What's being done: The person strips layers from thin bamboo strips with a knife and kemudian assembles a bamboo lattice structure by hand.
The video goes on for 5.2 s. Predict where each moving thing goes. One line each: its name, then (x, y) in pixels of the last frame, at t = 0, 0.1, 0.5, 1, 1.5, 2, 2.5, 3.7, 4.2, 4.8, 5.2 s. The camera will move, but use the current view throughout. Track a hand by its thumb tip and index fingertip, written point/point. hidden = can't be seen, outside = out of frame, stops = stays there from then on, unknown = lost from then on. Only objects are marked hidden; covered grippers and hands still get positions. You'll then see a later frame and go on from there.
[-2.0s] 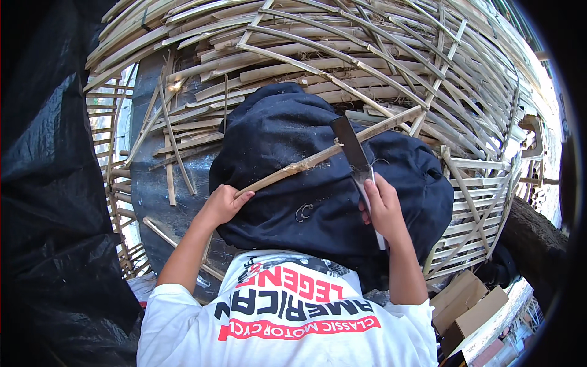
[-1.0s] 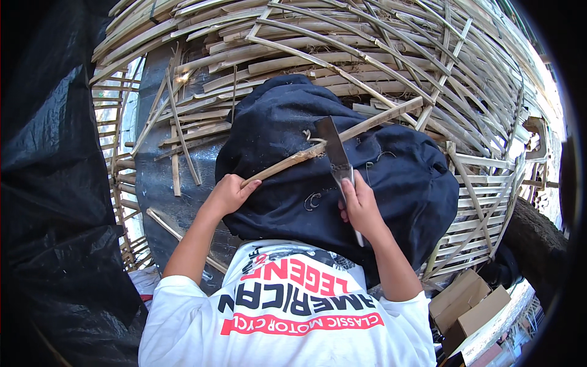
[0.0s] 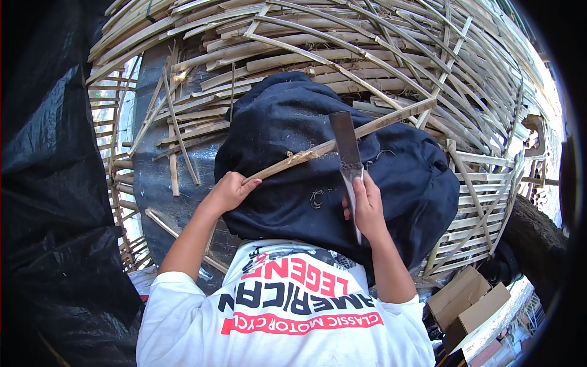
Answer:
thin bamboo strip: (332, 145) (333, 145) (333, 146) (334, 145) (337, 143) (334, 136) (339, 134) (303, 89) (226, 93) (286, 138) (330, 170)
metal-handled knife: (351, 170) (330, 189) (363, 185) (369, 166) (350, 163) (412, 119) (440, 91) (456, 158) (375, 196) (430, 194) (461, 180)
left hand: (262, 182)/(242, 194) (262, 181)/(244, 193) (259, 183)/(243, 193) (260, 182)/(243, 191) (264, 185)/(248, 193) (266, 183)/(251, 193) (268, 181)/(252, 192) (251, 171)/(245, 197) (277, 135)/(316, 158) (321, 203)/(320, 197) (233, 169)/(226, 140)
right hand: (349, 181)/(342, 188) (336, 195)/(334, 202) (369, 194)/(362, 200) (374, 174)/(373, 181) (363, 176)/(369, 170) (417, 134)/(424, 130) (440, 118)/(447, 117) (439, 165)/(444, 177) (340, 212)/(354, 216) (391, 200)/(406, 198) (428, 191)/(441, 186)

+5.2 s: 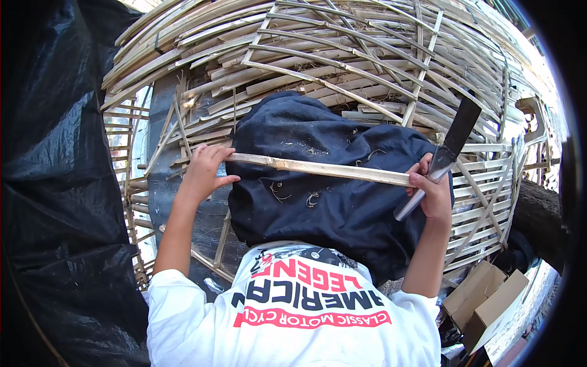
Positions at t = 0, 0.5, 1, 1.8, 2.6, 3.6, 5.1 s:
thin bamboo strip: (316, 168) (313, 151) (310, 144) stops
metal-handled knife: (442, 160) (361, 153) (358, 121) (380, 121) (404, 97) (360, 135) (334, 136)
left hand: (237, 177)/(229, 151) (258, 205)/(251, 209) (260, 198)/(254, 209) (260, 202)/(253, 211) (263, 205)/(256, 209) (260, 203)/(254, 211) (257, 196)/(255, 207)
right hand: (411, 176)/(425, 170) (365, 170)/(373, 166) (371, 128)/(375, 123) (378, 130)/(386, 131) (397, 104)/(413, 121) (352, 143)/(371, 148) (329, 148)/(356, 135)

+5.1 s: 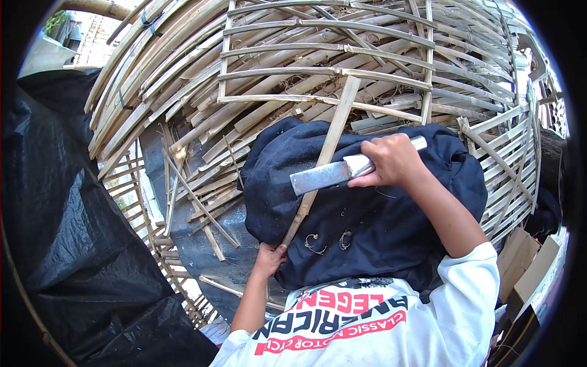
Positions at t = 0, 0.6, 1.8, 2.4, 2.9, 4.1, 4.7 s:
thin bamboo strip: (323, 163) (308, 138) (306, 142) (286, 148) (348, 135) (362, 160) (420, 45)
metal-handled knife: (352, 167) (344, 150) (434, 114) (445, 132) (455, 138) (466, 134) (467, 134)
left hand: (286, 242)/(286, 250) (282, 229)/(288, 240) (281, 227)/(278, 243) (272, 229)/(272, 242) (276, 213)/(266, 216) (284, 203)/(261, 198) (357, 157)/(339, 161)
right hand: (351, 185)/(376, 158) (338, 173)/(369, 145) (431, 112)/(428, 128) (433, 138)/(437, 137) (446, 134)/(447, 135) (456, 134)/(451, 134) (459, 134)/(454, 131)

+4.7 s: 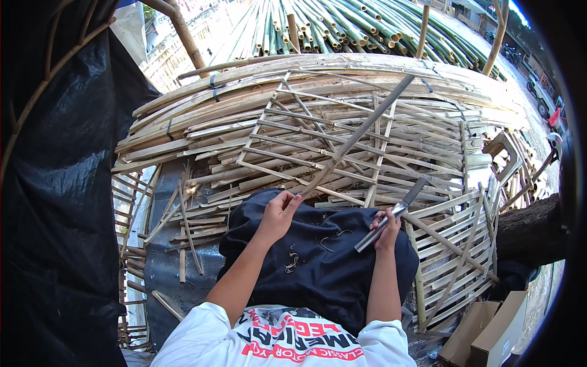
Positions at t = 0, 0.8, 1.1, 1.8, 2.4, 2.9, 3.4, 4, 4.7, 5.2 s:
thin bamboo strip: (350, 143) (375, 132) (370, 134) (367, 145) (368, 147) (369, 147) (370, 146) (370, 145) (370, 145) (370, 141)
metal-handled knife: (398, 210) (392, 207) (385, 204) (381, 204) (375, 203) stops
left hand: (304, 200)/(295, 206) (359, 171)/(357, 173) (355, 168)/(353, 170) (356, 169)/(353, 167) (357, 172)/(355, 172) (361, 169)/(356, 167) (364, 171)/(359, 166) (362, 172)/(359, 168) (363, 173)/(358, 167) (360, 170)/(355, 164)
right hand: (390, 209)/(389, 209) (387, 205)/(383, 210) (379, 203)/(376, 209) (374, 203)/(372, 206) (366, 206)/(366, 209) (364, 206)/(365, 210) unknown

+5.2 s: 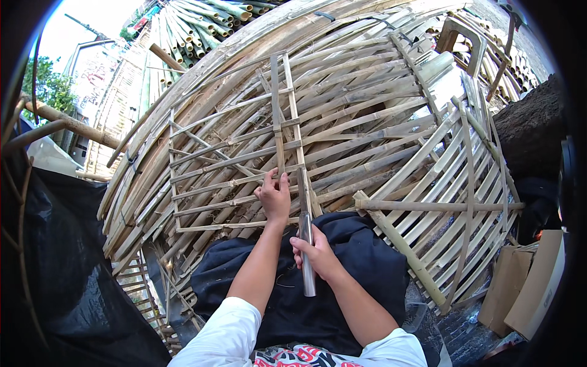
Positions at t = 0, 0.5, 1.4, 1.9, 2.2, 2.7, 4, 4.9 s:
thin bamboo strip: (278, 135) (275, 136) (278, 145) (278, 145) (280, 146) (278, 146) (274, 155) (274, 149)
metal-handled knife: (305, 224) (305, 225) (328, 213) (333, 184) (330, 189) stops
open bamboo lattice frame: (233, 147) (233, 147) (233, 147) (233, 147) (233, 147) (236, 156) (234, 160) (236, 154)
left hand: (286, 176)/(278, 171) (286, 173)/(279, 170) (267, 217)/(255, 210) (298, 231)/(295, 224) (299, 228)/(301, 221) (297, 227)/(299, 221) (292, 230)/(297, 226) (294, 232)/(294, 224)
right hand: (291, 239)/(299, 236) (290, 241)/(298, 238) (313, 227)/(319, 222) (320, 199)/(328, 195) (318, 205)/(325, 202) (316, 207)/(324, 200) (313, 211)/(321, 200) (311, 212)/(321, 202)

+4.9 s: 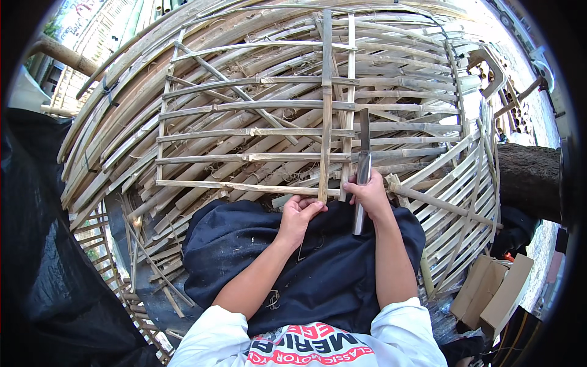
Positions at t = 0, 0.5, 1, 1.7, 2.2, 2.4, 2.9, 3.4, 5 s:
thin bamboo strip: (327, 105) (327, 100) (327, 103) (326, 101) (315, 113) (313, 120) (305, 107) (303, 106) (305, 116)
metal-handled knife: (364, 163) (363, 164) (362, 164) (361, 163) (358, 171) (359, 173) (343, 176) (342, 177) (346, 178)
open bamboo lattice frame: (259, 97) (259, 96) (258, 95) (252, 95) (250, 100) (250, 103) (251, 101) (252, 103) (259, 109)
left hand: (320, 203)/(317, 194) (318, 202)/(315, 192) (318, 203)/(309, 191) (314, 196)/(311, 188) (310, 214)/(305, 201) (306, 223)/(303, 209) (294, 209)/(285, 195) (292, 206)/(290, 201) (295, 207)/(290, 203)
right hand: (343, 184)/(353, 175) (343, 185)/(352, 174) (342, 184)/(352, 175) (341, 182)/(351, 172) (338, 198)/(347, 186) (338, 200)/(345, 185) (329, 202)/(333, 182) stops

